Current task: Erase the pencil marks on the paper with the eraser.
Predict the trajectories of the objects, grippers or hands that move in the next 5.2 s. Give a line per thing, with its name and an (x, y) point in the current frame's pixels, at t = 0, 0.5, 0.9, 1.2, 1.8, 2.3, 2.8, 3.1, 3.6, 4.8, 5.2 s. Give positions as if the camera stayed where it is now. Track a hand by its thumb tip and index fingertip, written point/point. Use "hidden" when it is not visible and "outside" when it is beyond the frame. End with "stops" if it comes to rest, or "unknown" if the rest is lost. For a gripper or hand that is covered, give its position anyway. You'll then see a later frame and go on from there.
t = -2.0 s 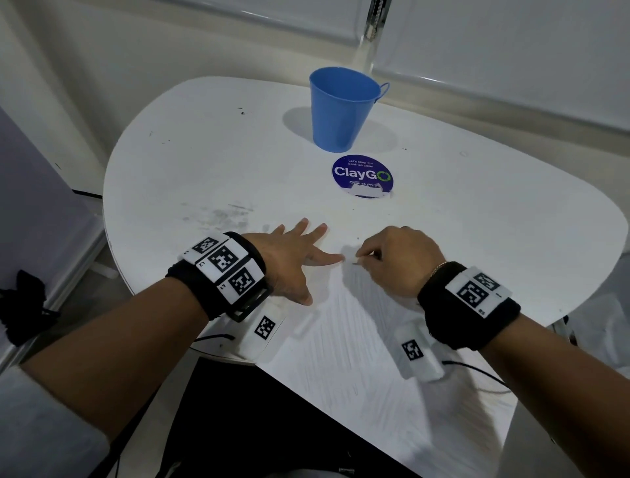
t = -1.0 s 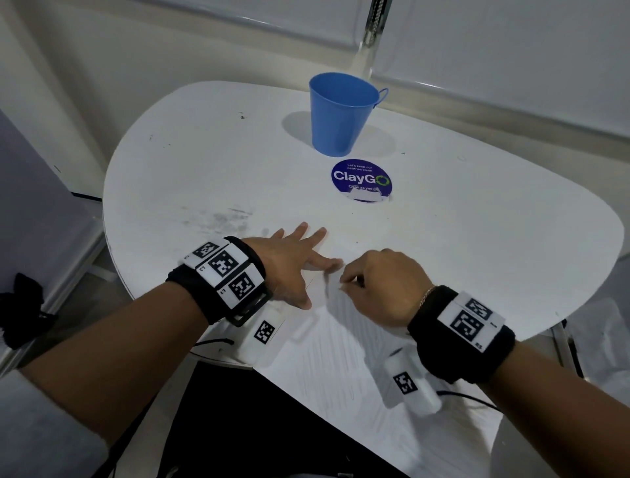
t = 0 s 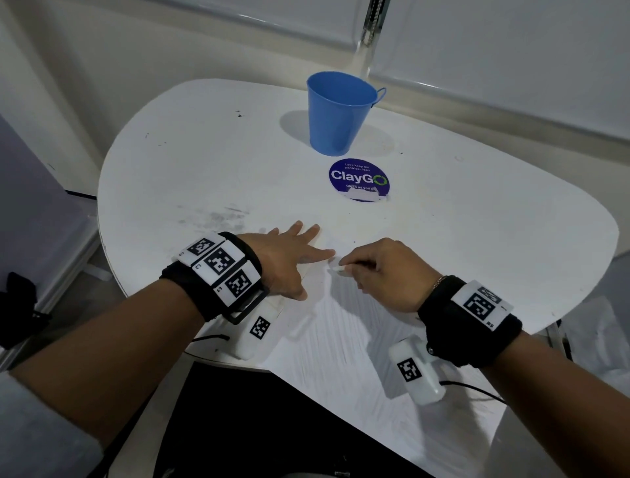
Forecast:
small white eraser: (338, 267) (341, 268) (347, 268) (345, 267) (351, 260) (344, 283) (349, 258) (349, 266) (345, 272) (336, 280) (336, 290)
right hand: (351, 264)/(337, 267) (348, 267)/(339, 267) (354, 263)/(345, 262) (353, 262)/(344, 262) (358, 257)/(348, 258) (352, 278)/(342, 281) (358, 251)/(347, 254) (357, 258)/(346, 262) (354, 267)/(345, 273) (342, 275)/(334, 278) (341, 283)/(332, 285)

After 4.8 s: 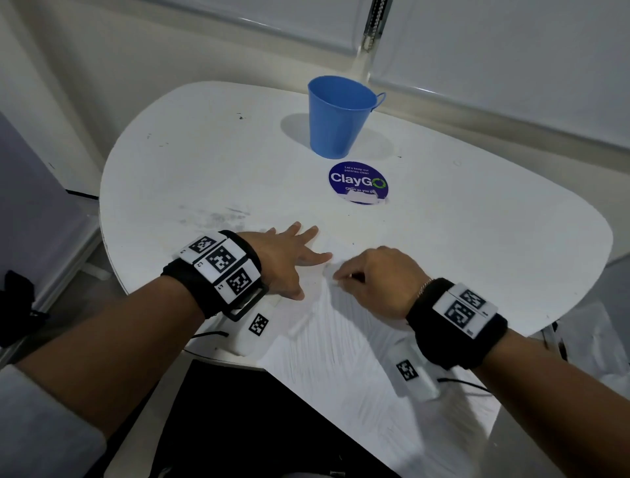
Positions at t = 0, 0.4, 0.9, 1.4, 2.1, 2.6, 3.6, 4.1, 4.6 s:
small white eraser: (335, 281) (334, 291) (339, 278) (332, 282) (330, 283) (331, 295) (328, 306) (321, 291) (318, 301)
right hand: (341, 276)/(332, 279) (340, 284)/(330, 286) (345, 268)/(335, 272) (343, 274)/(342, 282) (335, 273)/(338, 288) (339, 285)/(330, 292) (333, 299)/(328, 305) (324, 284)/(313, 290) (324, 295)/(315, 300)

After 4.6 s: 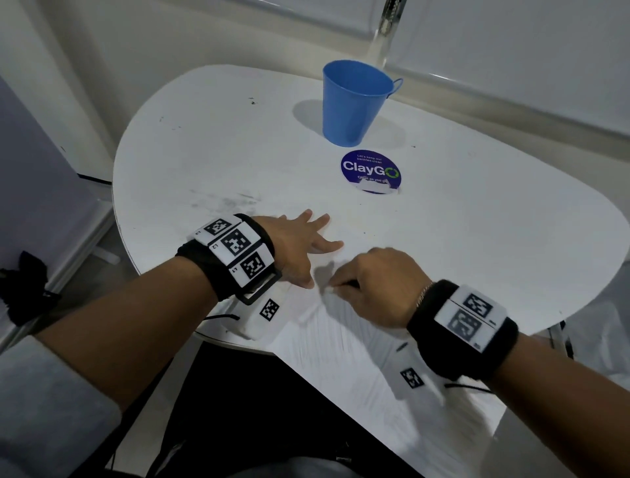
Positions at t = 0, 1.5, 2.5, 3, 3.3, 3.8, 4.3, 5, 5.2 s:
small white eraser: (329, 289) (321, 310) (347, 251) (327, 268) (327, 272) (336, 261) (350, 283) (345, 281) (345, 281)
white paper sheet with pencil marks: (384, 338) (384, 339) (416, 313) (409, 310) (410, 312) (410, 314) (422, 321) (412, 319) (408, 321)
left hand: (309, 279)/(342, 237) (308, 281)/(342, 238) (310, 267)/(336, 227) (308, 276)/(335, 229) (307, 280)/(335, 231) (310, 278)/(337, 231) (319, 299)/(350, 251) stops
right hand: (335, 283)/(326, 288) (326, 300)/(319, 305) (355, 248)/(347, 246) (333, 263)/(331, 273) (331, 268)/(325, 274) (342, 255)/(334, 258) (361, 283)/(347, 278) (357, 277)/(342, 273) (356, 278)/(340, 274)

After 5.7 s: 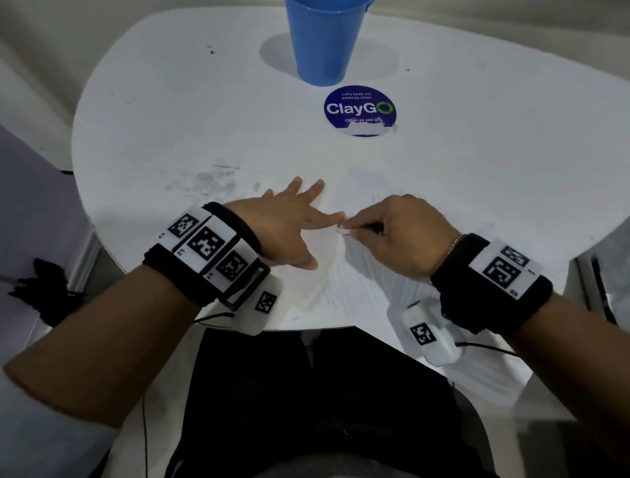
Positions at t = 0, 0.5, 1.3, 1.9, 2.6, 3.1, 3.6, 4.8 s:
small white eraser: (343, 230) (348, 243) (349, 245) (345, 255) (350, 259) (362, 241) (346, 256) (376, 234)
white paper sheet with pencil marks: (419, 280) (422, 279) (417, 284) (441, 290) (449, 285) (442, 286) (442, 287) (458, 294)
left hand: (316, 258)/(347, 206) (317, 263)/(342, 209) (298, 251)/(334, 203) (331, 258)/(355, 208) (331, 253)/(355, 217) (330, 258)/(355, 217) (333, 259)/(356, 218) (336, 250)/(361, 216)
right hand: (351, 226)/(338, 224) (356, 244)/(343, 238) (358, 243)/(346, 239) (354, 250)/(338, 249) (360, 258)/(347, 252) (367, 239)/(356, 238) (355, 252)/(343, 249) (383, 230)/(373, 227)

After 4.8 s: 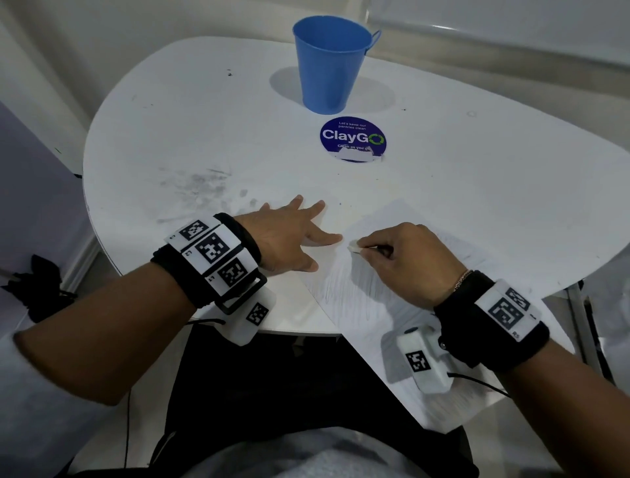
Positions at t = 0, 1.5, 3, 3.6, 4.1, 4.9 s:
small white eraser: (355, 248) (356, 226) (377, 238) (371, 237) (354, 253) (341, 248)
white paper sheet with pencil marks: (428, 311) (391, 328) (399, 341) (401, 344) (407, 345) (408, 344)
left hand: (317, 261)/(343, 231) (323, 252)/(325, 212) (344, 284)/(341, 224) stops
right hand: (362, 245)/(353, 242) (359, 221)/(352, 217) (387, 237)/(377, 238) (377, 236)/(369, 236) (363, 252)/(354, 248) (347, 243)/(340, 250)

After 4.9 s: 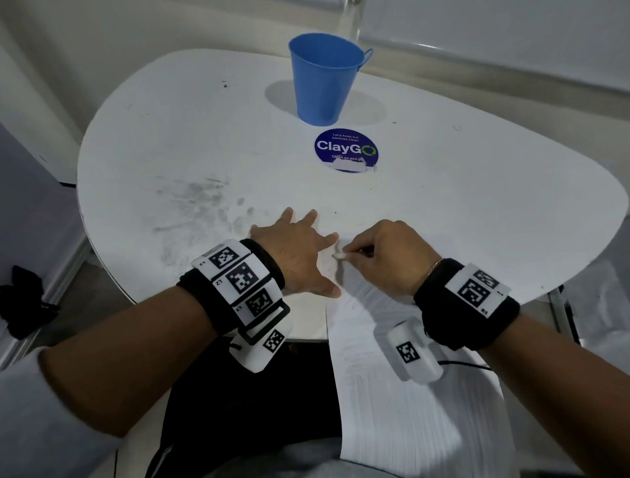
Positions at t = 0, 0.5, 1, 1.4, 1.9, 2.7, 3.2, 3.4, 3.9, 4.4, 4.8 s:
small white eraser: (340, 255) (328, 264) (329, 266) (338, 247) (336, 246) (338, 245) (331, 245) (328, 244) (329, 244) (336, 245) (327, 264)
right hand: (346, 250)/(339, 257) (335, 260)/(331, 275) (335, 262)/(332, 280) (341, 245)/(330, 253) (342, 245)/(329, 249) (340, 246)/(327, 250) (339, 245)/(325, 250) (336, 241)/(323, 246) (338, 242)/(323, 247) (341, 243)/(327, 249) (333, 261)/(327, 275)

